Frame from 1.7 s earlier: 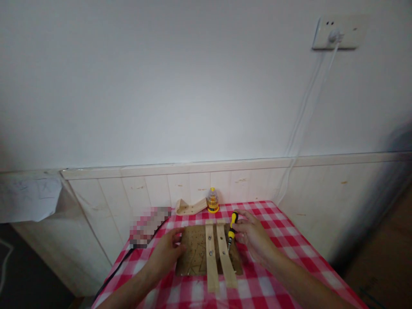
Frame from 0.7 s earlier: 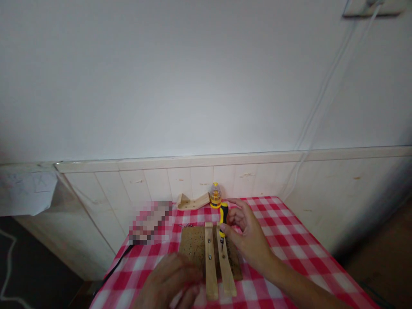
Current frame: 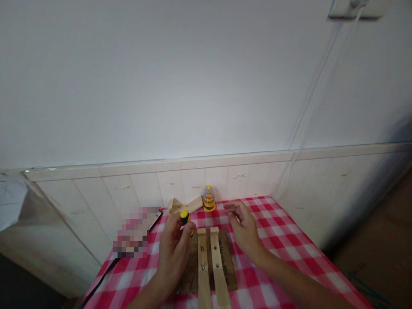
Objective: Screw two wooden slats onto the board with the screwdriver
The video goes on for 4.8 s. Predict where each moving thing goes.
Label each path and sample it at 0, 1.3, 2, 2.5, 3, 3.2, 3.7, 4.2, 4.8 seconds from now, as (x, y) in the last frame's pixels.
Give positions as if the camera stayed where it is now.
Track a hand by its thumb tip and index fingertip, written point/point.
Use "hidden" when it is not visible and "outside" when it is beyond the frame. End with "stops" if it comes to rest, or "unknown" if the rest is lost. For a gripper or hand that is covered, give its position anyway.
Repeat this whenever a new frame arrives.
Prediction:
yellow and black screwdriver: (187, 223) (196, 240) (197, 245) (200, 245) (199, 245) (196, 242) (200, 241) stops
left hand: (192, 222)/(192, 224) (200, 242)/(199, 242) (203, 247)/(201, 243) (208, 248)/(199, 251) (206, 249)/(202, 243) (200, 248)/(194, 231) (203, 249)/(202, 232) (200, 248)/(202, 232) (198, 246)/(203, 235)
right hand: (227, 215)/(224, 211) (221, 235)/(212, 235) (221, 235)/(212, 235) (211, 245)/(221, 223) (204, 257)/(209, 238) stops

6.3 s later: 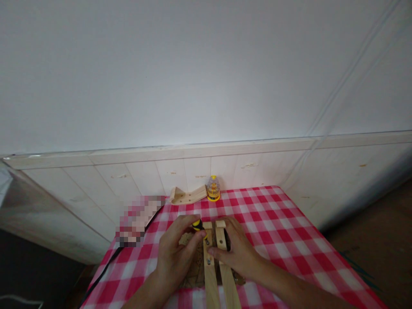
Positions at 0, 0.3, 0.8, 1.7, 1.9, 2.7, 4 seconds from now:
yellow and black screwdriver: (200, 228) (202, 230) (202, 235) (205, 241) (203, 244) (206, 244) (208, 243)
left hand: (199, 231)/(198, 218) (199, 232)/(203, 220) (202, 238)/(202, 221) (208, 245)/(205, 231) (210, 247)/(205, 234) (205, 250)/(209, 234) (208, 248)/(210, 230)

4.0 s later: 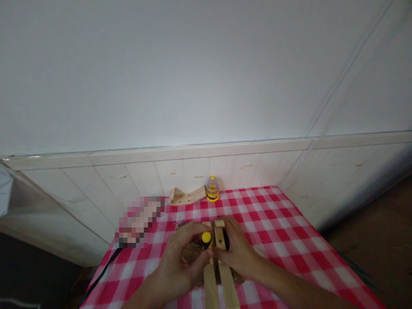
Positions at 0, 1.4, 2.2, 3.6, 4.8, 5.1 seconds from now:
yellow and black screwdriver: (207, 242) (201, 229) (202, 239) (206, 241) (198, 228) (201, 228)
left hand: (206, 247)/(208, 229) (201, 234)/(197, 216) (206, 242)/(198, 230) (207, 247)/(207, 229) (201, 231)/(194, 219) (202, 233)/(198, 219)

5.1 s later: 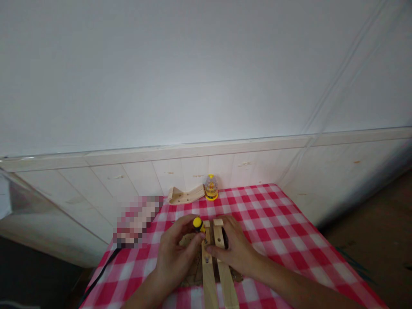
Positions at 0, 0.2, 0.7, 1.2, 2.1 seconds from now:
yellow and black screwdriver: (200, 227) (200, 228) (198, 229) (200, 238) (204, 241)
left hand: (200, 232)/(196, 218) (200, 232)/(197, 218) (198, 232)/(195, 219) (204, 242)/(195, 231) (208, 246)/(203, 230)

